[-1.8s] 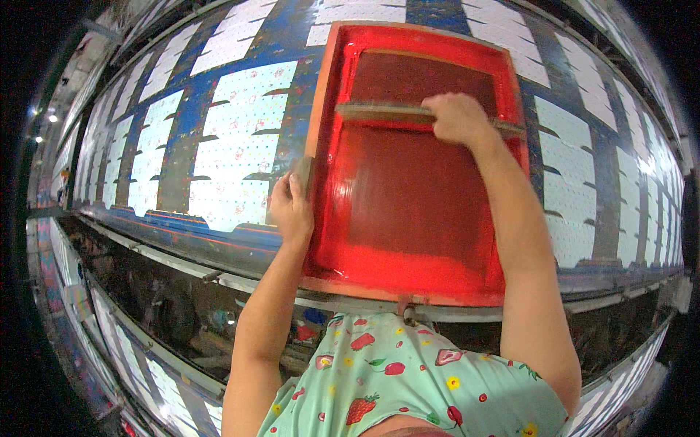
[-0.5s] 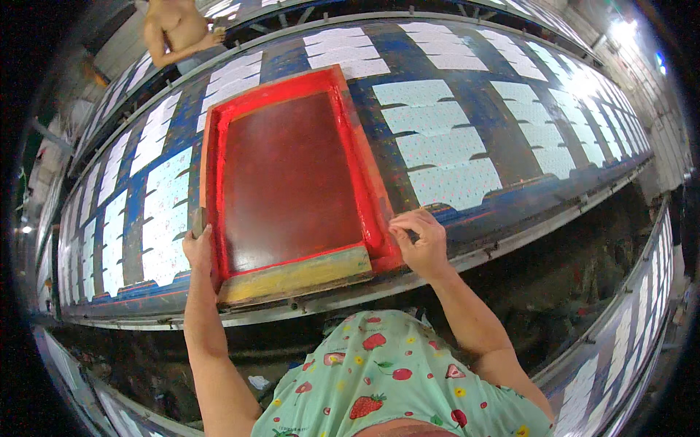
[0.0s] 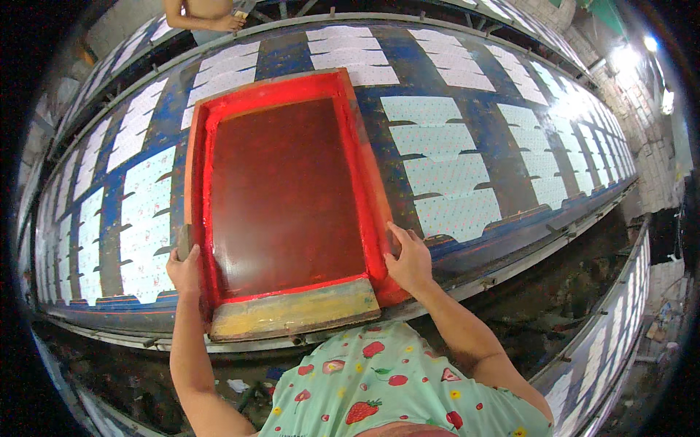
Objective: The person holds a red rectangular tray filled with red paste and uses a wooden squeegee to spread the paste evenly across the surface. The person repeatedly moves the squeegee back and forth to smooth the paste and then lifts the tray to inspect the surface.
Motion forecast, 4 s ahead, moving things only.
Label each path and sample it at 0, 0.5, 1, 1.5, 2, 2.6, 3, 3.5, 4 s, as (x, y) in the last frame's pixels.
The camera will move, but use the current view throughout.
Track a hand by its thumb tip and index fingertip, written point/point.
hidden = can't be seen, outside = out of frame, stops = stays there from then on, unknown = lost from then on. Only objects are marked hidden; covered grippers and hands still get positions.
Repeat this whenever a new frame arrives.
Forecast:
red screen printing frame: (284, 197) (300, 187) (407, 167) (450, 165) (455, 169) (445, 174) (449, 180) (446, 175) (435, 170)
wooden squeegee: (295, 311) (295, 311) (295, 311) (295, 311) (295, 311) (474, 256) (478, 264) (456, 193) (414, 99)
left hand: (195, 246)/(190, 244) (194, 239)/(189, 239) (295, 215)/(284, 215) (359, 211)/(346, 209) (364, 209)/(350, 208) (371, 199)/(355, 204) (366, 197)/(361, 193) (357, 204)/(351, 198) (350, 218)/(342, 214)
right hand: (387, 255)/(390, 224) (408, 239)/(405, 214) (490, 215)/(489, 196) (516, 215)/(517, 198) (517, 217)/(520, 200) (489, 258)/(475, 248) (493, 258)/(476, 250) (466, 194)/(451, 186) (422, 100)/(409, 94)

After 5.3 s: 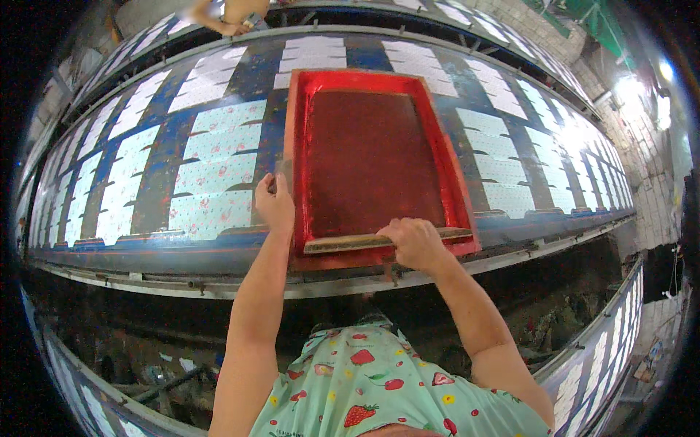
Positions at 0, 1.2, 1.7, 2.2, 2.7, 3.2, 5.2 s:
red screen printing frame: (372, 164) (374, 161) (384, 154) (448, 148) (493, 160) (498, 165) (496, 172)
wooden squeegee: (388, 239) (387, 253) (387, 253) (387, 253) (387, 253) (387, 253) (524, 226)
left hand: (280, 175)/(268, 174) (279, 192)/(263, 192) (277, 190)/(267, 187) (362, 169)/(350, 162) (438, 182)/(427, 176) (444, 186)/(431, 180) unknown
right hand: (397, 243)/(382, 234) (454, 221)/(460, 199) (470, 208)/(471, 188) (514, 202)/(513, 187) (540, 212)/(541, 197) (544, 212)/(545, 198) (523, 236)/(517, 221)

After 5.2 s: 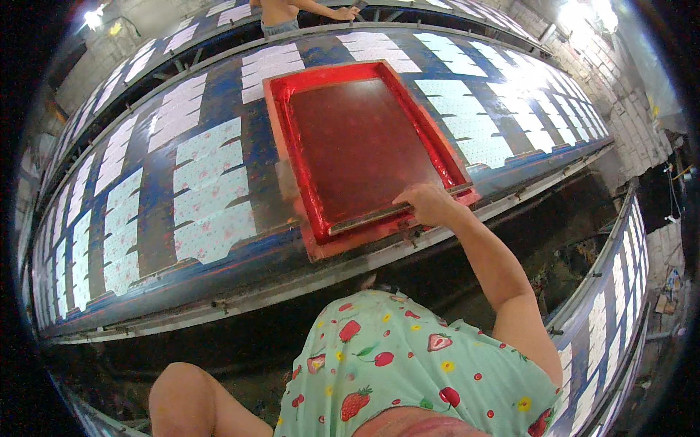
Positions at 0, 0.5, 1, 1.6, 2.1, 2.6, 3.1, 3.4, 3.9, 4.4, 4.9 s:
red screen printing frame: (363, 151) (363, 151) (363, 151) (355, 144) (352, 139) (358, 144) (363, 148) (363, 147) (369, 142) (360, 147) (368, 141)
wooden squeegee: (400, 208) (402, 209) (399, 211) (352, 118) (335, 77) (353, 112) (397, 203) (399, 216) (405, 214) stops
right hand: (410, 220)/(395, 203) (414, 212)/(396, 202) (409, 218)/(393, 205) (359, 120)/(346, 115) (340, 74)/(328, 73) (359, 111)/(348, 109) (403, 206)/(391, 199) (394, 238)/(393, 215) (470, 184)/(470, 180) (449, 181)/(448, 162) (458, 166)/(455, 150)

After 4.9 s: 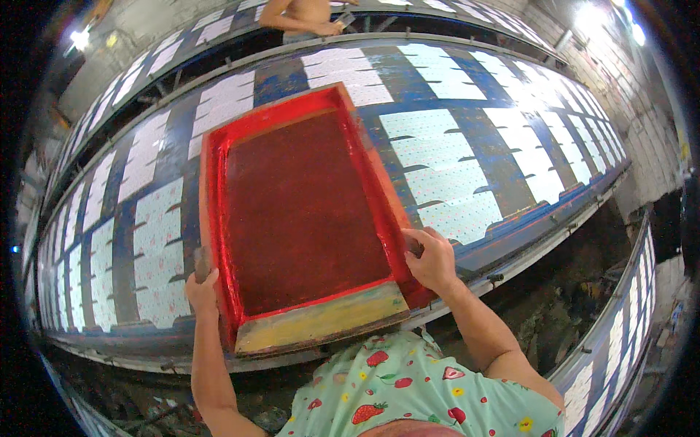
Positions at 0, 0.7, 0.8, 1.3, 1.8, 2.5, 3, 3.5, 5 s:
red screen printing frame: (302, 213) (408, 177) (422, 176) (444, 175) (440, 177) (443, 176) (443, 183) (439, 172) (444, 182)
wooden squeegee: (322, 320) (322, 320) (322, 320) (322, 320) (473, 262) (486, 260) (453, 182) (409, 105) (481, 256)
left hand: (215, 269)/(208, 268) (325, 232)/(311, 229) (341, 229)/(328, 227) (367, 225)/(356, 222) (377, 222)/(359, 224) (382, 208)/(357, 205) (374, 217)/(352, 213) (365, 234)/(348, 229) (375, 208)/(344, 205)
right hand: (410, 250)/(407, 229) (501, 218)/(497, 198) (507, 216)/(505, 197) (519, 213)/(517, 195) (504, 260)/(495, 251) (495, 258)/(481, 248) (463, 188)/(447, 176) (417, 105)/(405, 101) (478, 271)/(474, 253)

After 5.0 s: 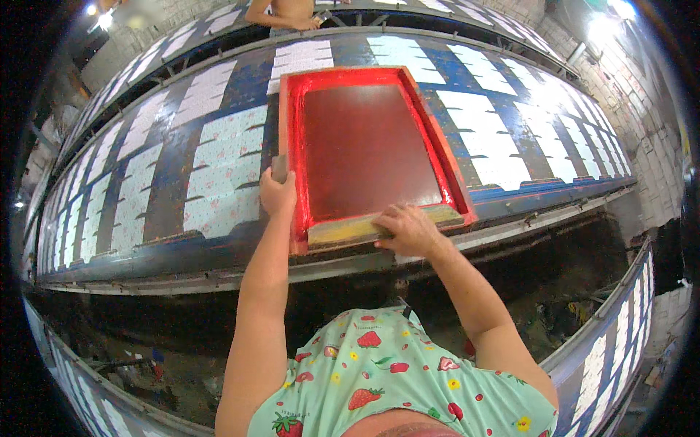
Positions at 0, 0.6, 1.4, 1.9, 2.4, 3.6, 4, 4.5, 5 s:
red screen printing frame: (366, 153) (371, 150) (374, 146) (435, 132) (484, 140) (491, 143) (490, 143) (486, 144) (479, 140)
wooden squeegee: (385, 225) (388, 227) (388, 227) (388, 227) (388, 227) (524, 193) (523, 199) (490, 135) (456, 82)
left hand: (291, 171)/(267, 168) (279, 180)/(261, 187) (279, 184)/(267, 188) (347, 160)/(334, 159) (425, 167)/(413, 167) (445, 153)/(426, 152) (444, 151)/(426, 149) (436, 159)/(420, 156) (434, 166)/(421, 164)
right hand: (381, 242)/(377, 221) (455, 195)/(458, 183) (460, 191)/(459, 167) (508, 177)/(506, 157) (541, 183)/(540, 166) (528, 199)/(516, 191) (526, 209)/(517, 196) (495, 139)/(485, 132) (460, 84)/(452, 79)

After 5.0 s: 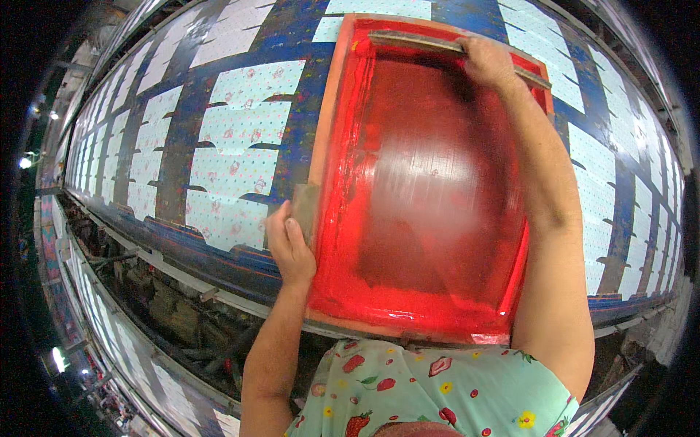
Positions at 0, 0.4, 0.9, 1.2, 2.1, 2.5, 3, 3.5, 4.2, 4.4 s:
red screen printing frame: (435, 177) (435, 176) (431, 196) (435, 203) (450, 199) (445, 190) (451, 193) (532, 206) (588, 227) (589, 227)
wooden squeegee: (459, 51) (461, 49) (456, 173) (433, 275) (421, 327) stops
left hand: (290, 218)/(286, 202) (292, 218)/(287, 203) (300, 199)/(295, 187) (305, 190)/(297, 175) (306, 188)/(290, 189) (302, 195)/(288, 189) (306, 204)/(294, 193) (385, 210)/(368, 193) (511, 242)/(499, 229) (511, 241)/(500, 229)
right hand: (468, 56)/(456, 44) (469, 58)/(460, 47) (465, 179)/(459, 166) (444, 279)/(437, 261) (501, 299)/(512, 288) (512, 285)/(531, 262) (525, 294)/(535, 277) (579, 285)/(586, 271) (602, 291)/(612, 276) (602, 290)/(612, 276)

